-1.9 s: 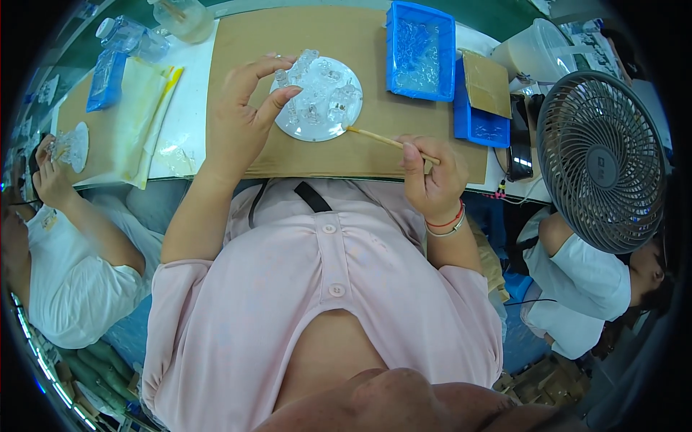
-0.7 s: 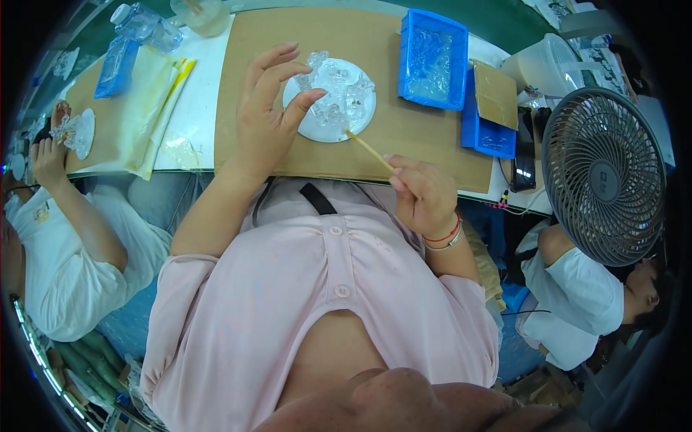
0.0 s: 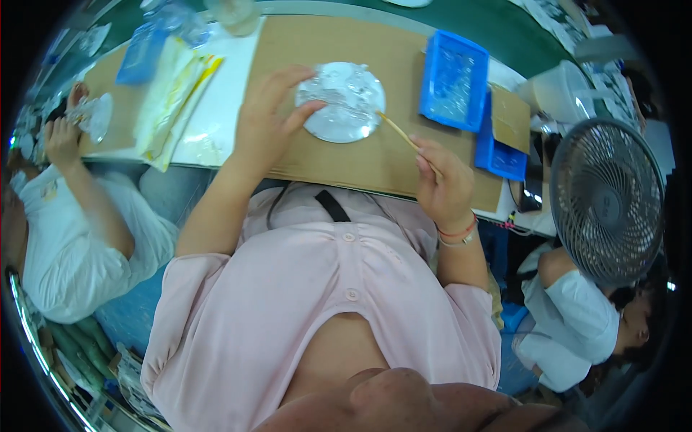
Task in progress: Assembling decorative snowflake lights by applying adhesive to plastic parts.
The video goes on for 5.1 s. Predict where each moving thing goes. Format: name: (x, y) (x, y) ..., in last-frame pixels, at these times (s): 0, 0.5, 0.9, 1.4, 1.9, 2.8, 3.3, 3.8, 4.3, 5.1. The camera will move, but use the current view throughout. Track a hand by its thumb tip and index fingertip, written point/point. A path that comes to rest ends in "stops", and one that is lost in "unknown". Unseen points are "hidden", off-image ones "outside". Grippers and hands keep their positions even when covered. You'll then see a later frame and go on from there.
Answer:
wooden glue applicator stick: (409, 141) (417, 152) (463, 168) (463, 172) (441, 175) (392, 151) (497, 134) (483, 121) (441, 160) (425, 159)
clear plastic ornament on round white base: (341, 102) (340, 103) (343, 105) (343, 107) (347, 104) (344, 104) (353, 104) (356, 104) (359, 108) (363, 114)
left hand: (320, 102)/(308, 70) (333, 112)/(323, 93) (347, 120)/(333, 109) (340, 123)/(327, 110) (327, 115)/(319, 106) (329, 119)/(318, 111) (347, 124)/(336, 114) (337, 126)/(328, 115) (355, 138)/(344, 127) (346, 128)/(350, 110)
right hand: (420, 155)/(423, 149) (436, 166)/(440, 159) (498, 199)/(498, 186) (499, 211)/(497, 189) (466, 203)/(466, 187) (402, 169)/(404, 166) (521, 155)/(514, 150) (493, 128)/(494, 129) (457, 175)/(457, 174) (444, 169)/(442, 170)

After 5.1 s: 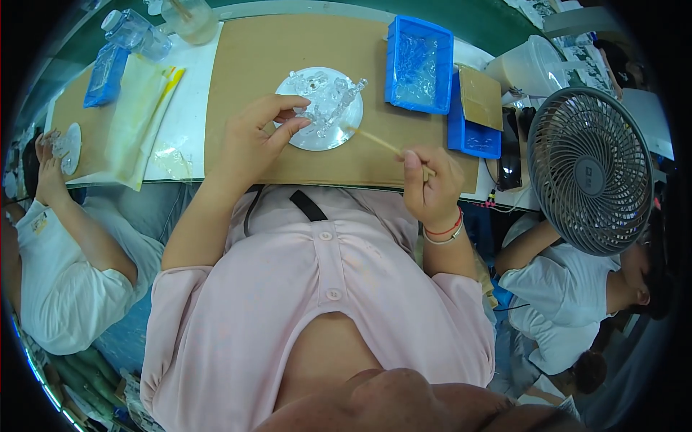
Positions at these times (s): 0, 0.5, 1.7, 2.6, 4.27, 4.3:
wooden glue applicator stick: (387, 146) (364, 160) (364, 171) (355, 173) (417, 131) (419, 132)
clear plastic ornament on round white base: (319, 108) (300, 121) (292, 123) (294, 127) outside outside
left hand: (304, 124)/(305, 106) (315, 135)/(308, 118) (316, 135)/(310, 121) (316, 134)/(310, 121) outside outside
right hand: (408, 153)/(407, 154) (378, 175)/(380, 175) (384, 185)/(385, 187) (377, 179)/(377, 177) (416, 182)/(419, 173) (416, 182)/(419, 173)

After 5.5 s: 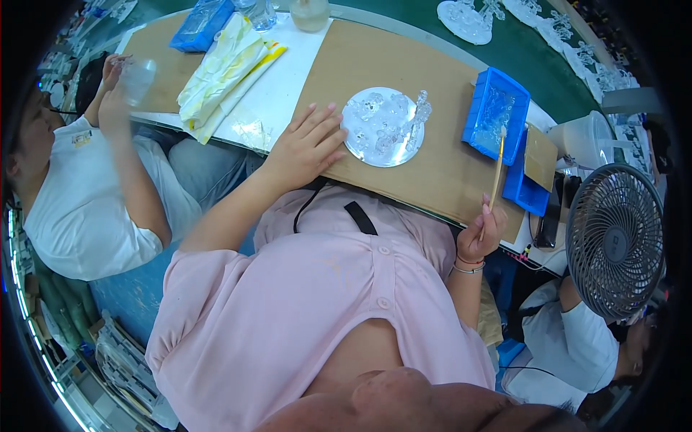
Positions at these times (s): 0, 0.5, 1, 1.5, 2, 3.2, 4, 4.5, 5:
wooden glue applicator stick: (497, 173) (492, 172) (460, 122) (455, 91) (454, 91) (451, 90) stops
left hand: (341, 155)/(344, 133) (339, 153)/(349, 128) (344, 127)/(348, 116) (348, 129)/(346, 121) (346, 131)/(346, 122) (343, 131)/(346, 124) (342, 124)/(339, 115) (347, 120)/(345, 115) (345, 116)/(345, 107)
right hand: (484, 215)/(486, 204) (481, 214)/(483, 204) (434, 161)/(436, 138) (375, 134)/(431, 94) stops

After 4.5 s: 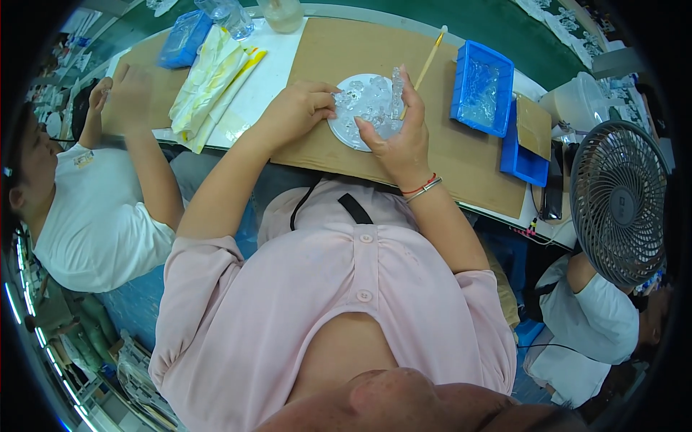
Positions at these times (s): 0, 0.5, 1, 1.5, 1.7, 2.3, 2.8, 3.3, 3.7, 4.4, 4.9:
wooden glue applicator stick: (424, 69) (426, 70) (424, 68) (425, 68) (426, 70) (429, 69) (472, 144) (505, 148) (517, 137) (518, 136) (514, 125)
clear plastic ornament on round white base: (367, 111) (366, 111) (367, 111) (368, 112) (366, 114) (367, 112) (369, 112) (369, 112) (386, 103) stops
clear plastic ornament on round white base: (162, 4) (162, 4) (162, 4) (162, 4) (162, 4) (162, 4) (162, 4) (162, 4) (162, 4) (162, 4) outside
left hand: (333, 114)/(329, 109) (330, 110)/(329, 101) (332, 114)/(327, 112) (328, 101)/(328, 99) (322, 106)/(322, 103) (337, 144)/(343, 133) (323, 135)/(319, 128) (378, 81)/(405, 80) (380, 63)/(382, 56) outside outside
right hand: (357, 123)/(403, 76) (358, 121)/(405, 76) (357, 122)/(401, 77) (361, 117)/(406, 74) (362, 118)/(406, 75) (362, 123)/(409, 75) (440, 192)/(448, 166) (523, 183)/(522, 166) (530, 152)/(530, 152) (537, 155)/(535, 154) (520, 127)/(523, 132)

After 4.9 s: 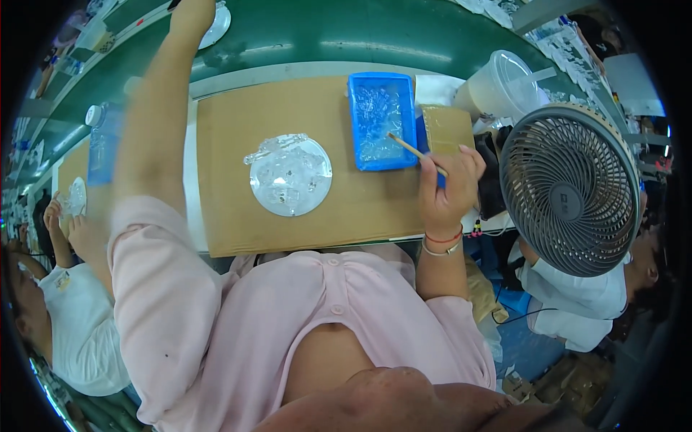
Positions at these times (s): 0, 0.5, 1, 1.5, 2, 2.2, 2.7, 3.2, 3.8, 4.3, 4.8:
wooden glue applicator stick: (418, 154) (413, 160) (410, 154) (401, 159) (398, 156) (427, 158) (357, 206) (343, 193) (335, 210) (330, 202) (311, 201)
clear plastic ornament on round white base: (290, 174) (290, 174) (290, 174) (292, 179) (298, 190) stops
clear plastic ornament on round white base: (214, 24) (212, 130) (180, 181) stops
left hand: (203, 2)/(203, 1) (153, 158)/(152, 145) (171, 195)/(162, 174) (261, 158)/(253, 147) (235, 185)/(230, 176) (256, 182)/(247, 165) (278, 177)/(270, 157) (277, 176)/(269, 162) (279, 175)/(270, 163) (282, 175)/(271, 166) (284, 175)/(279, 163)
right hand: (425, 156)/(430, 159) (413, 151)/(423, 157) (429, 149)/(432, 146) (419, 158)/(419, 152) (419, 154)/(423, 151) (458, 167)/(455, 159) (375, 210)/(379, 211) (358, 191)/(362, 195) (364, 221)/(365, 216) (355, 207)/(353, 201) (330, 205)/(330, 202)

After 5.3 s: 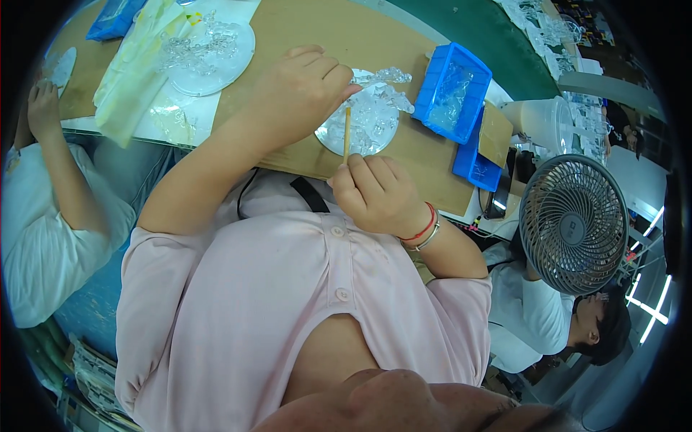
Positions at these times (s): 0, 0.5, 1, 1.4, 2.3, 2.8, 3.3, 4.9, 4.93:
wooden glue applicator stick: (347, 140) (399, 106) (409, 133) (442, 128) (414, 165) (426, 159) (462, 178) (486, 153) (486, 150)
clear plastic ornament on round white base: (358, 113) (358, 115) (360, 116) (363, 117) (347, 116) (337, 116) (337, 114) (333, 81) (328, 73)
left hand: (356, 90)/(339, 83) (354, 90)/(341, 82) (353, 88)/(342, 80) (348, 89)/(344, 77) (325, 97)/(317, 87) (311, 106)/(297, 95) (301, 135)/(301, 126) (300, 49)/(306, 47) (288, 38)/(300, 42)
right hand: (337, 177)/(346, 171) (413, 108)/(417, 107) (432, 140)/(431, 136) (465, 131)/(458, 130) (435, 179)/(434, 174) (451, 167)/(449, 166) (517, 194)/(502, 191) (504, 173)/(501, 167) (506, 176)/(503, 169)

